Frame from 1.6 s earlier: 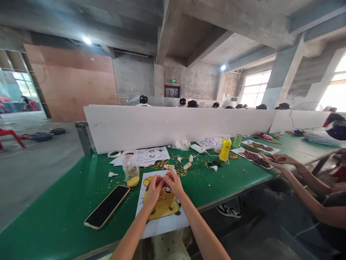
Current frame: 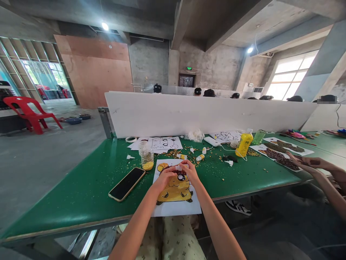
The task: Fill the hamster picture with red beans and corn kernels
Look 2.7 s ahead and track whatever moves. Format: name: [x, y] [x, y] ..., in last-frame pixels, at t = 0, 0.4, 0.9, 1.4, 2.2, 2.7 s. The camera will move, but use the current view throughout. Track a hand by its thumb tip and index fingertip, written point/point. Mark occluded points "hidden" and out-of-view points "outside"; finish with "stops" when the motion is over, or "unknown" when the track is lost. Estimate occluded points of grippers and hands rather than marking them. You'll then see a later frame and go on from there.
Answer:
left hand: [178, 174]/[182, 169] [174, 166]/[178, 165] [171, 164]/[175, 162] [171, 172]/[176, 166] [172, 164]/[176, 162] [171, 164]/[175, 162]

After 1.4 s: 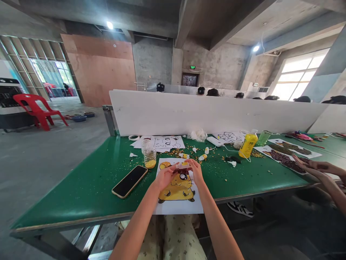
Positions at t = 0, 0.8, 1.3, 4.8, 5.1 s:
white glue bottle with torn yellow label: [183, 166] [181, 165] [181, 164] [206, 160] [205, 160]
left hand: [174, 171]/[179, 165] [175, 163]/[179, 161] [174, 163]/[177, 161] [165, 160]/[169, 158] [166, 162]/[170, 160]
right hand: [188, 160]/[185, 163] [188, 161]/[186, 163] [184, 165]/[185, 160] [206, 160]/[203, 159] unknown

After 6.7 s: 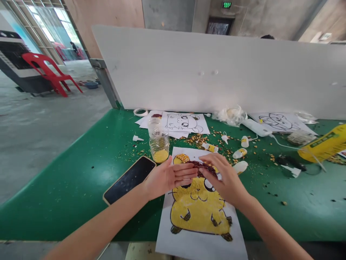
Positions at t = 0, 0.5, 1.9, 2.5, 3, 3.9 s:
left hand: [172, 155]/[194, 166] [175, 159]/[197, 166] [175, 160]/[195, 165] [177, 162]/[199, 168] [180, 164]/[202, 171] [185, 170]/[204, 172]
right hand: [203, 169]/[199, 161] [194, 168]/[191, 168] [200, 167]/[196, 168] [198, 167]/[195, 170] [194, 172]/[189, 174] [196, 172]/[194, 177]

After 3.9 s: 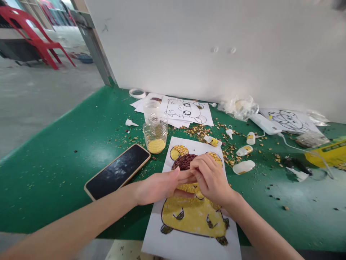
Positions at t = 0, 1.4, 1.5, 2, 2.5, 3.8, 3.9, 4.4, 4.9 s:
left hand: [183, 166]/[206, 171] [179, 164]/[201, 166] [179, 164]/[202, 166] [181, 168]/[201, 167] [182, 172]/[202, 170] [182, 174]/[205, 169] [182, 173]/[204, 169] [184, 171]/[205, 169] [189, 202]/[203, 173]
right hand: [196, 169]/[192, 174] [204, 162]/[201, 166] [203, 163]/[200, 166] [203, 163]/[200, 169] [200, 167]/[195, 172] [199, 169]/[194, 173] [199, 168]/[194, 173] [202, 166]/[198, 171] [199, 171]/[192, 174]

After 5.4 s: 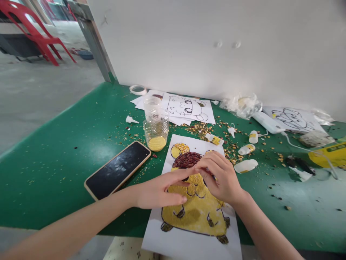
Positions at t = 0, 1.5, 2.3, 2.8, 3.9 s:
left hand: [187, 201]/[201, 170] [186, 198]/[202, 171] [184, 192]/[198, 173] [183, 183]/[197, 169] [177, 180]/[196, 173]

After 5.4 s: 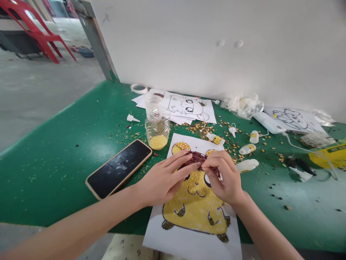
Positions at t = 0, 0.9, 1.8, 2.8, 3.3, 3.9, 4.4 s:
left hand: [180, 178]/[198, 165] [181, 181]/[198, 167] [183, 185]/[197, 166] [188, 191]/[202, 166] [190, 200]/[204, 166] [190, 198]/[203, 164] [189, 198]/[206, 165]

